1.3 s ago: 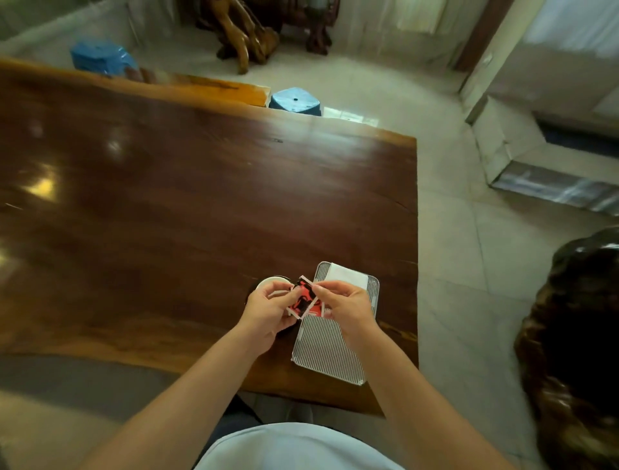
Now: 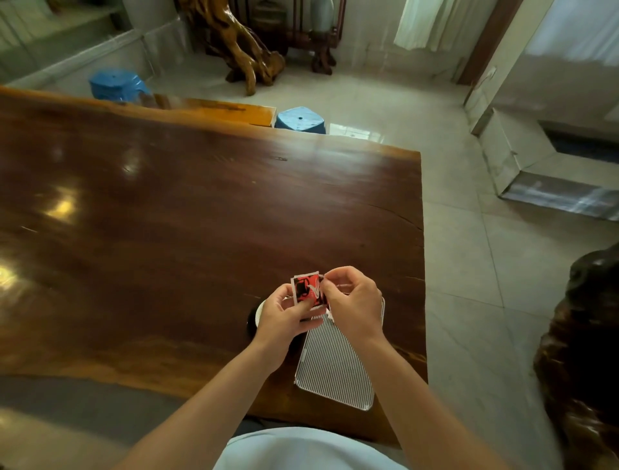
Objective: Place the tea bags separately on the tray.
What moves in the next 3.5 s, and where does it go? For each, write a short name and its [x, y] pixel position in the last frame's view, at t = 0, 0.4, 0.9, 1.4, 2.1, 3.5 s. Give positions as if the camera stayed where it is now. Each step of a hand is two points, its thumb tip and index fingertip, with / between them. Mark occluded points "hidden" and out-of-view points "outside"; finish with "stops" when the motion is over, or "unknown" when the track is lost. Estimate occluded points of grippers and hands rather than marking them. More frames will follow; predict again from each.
red and black tea bag packet: [306, 289] [300, 282] [297, 281] [315, 300] [337, 330] [331, 342]
red and black tea bag packet: [320, 292] [338, 295] [314, 287] [330, 304] [374, 335] [352, 350]
left hand: [316, 295]/[313, 290] [303, 283]/[306, 285] [318, 296]/[318, 290] [324, 306]/[332, 304] [342, 322]/[346, 333] [327, 349]/[331, 333]
right hand: [326, 279]/[325, 278] [335, 275]/[331, 271] [318, 278]/[324, 259] [331, 292]/[325, 294] [378, 330]/[373, 331] [358, 360]/[353, 344]

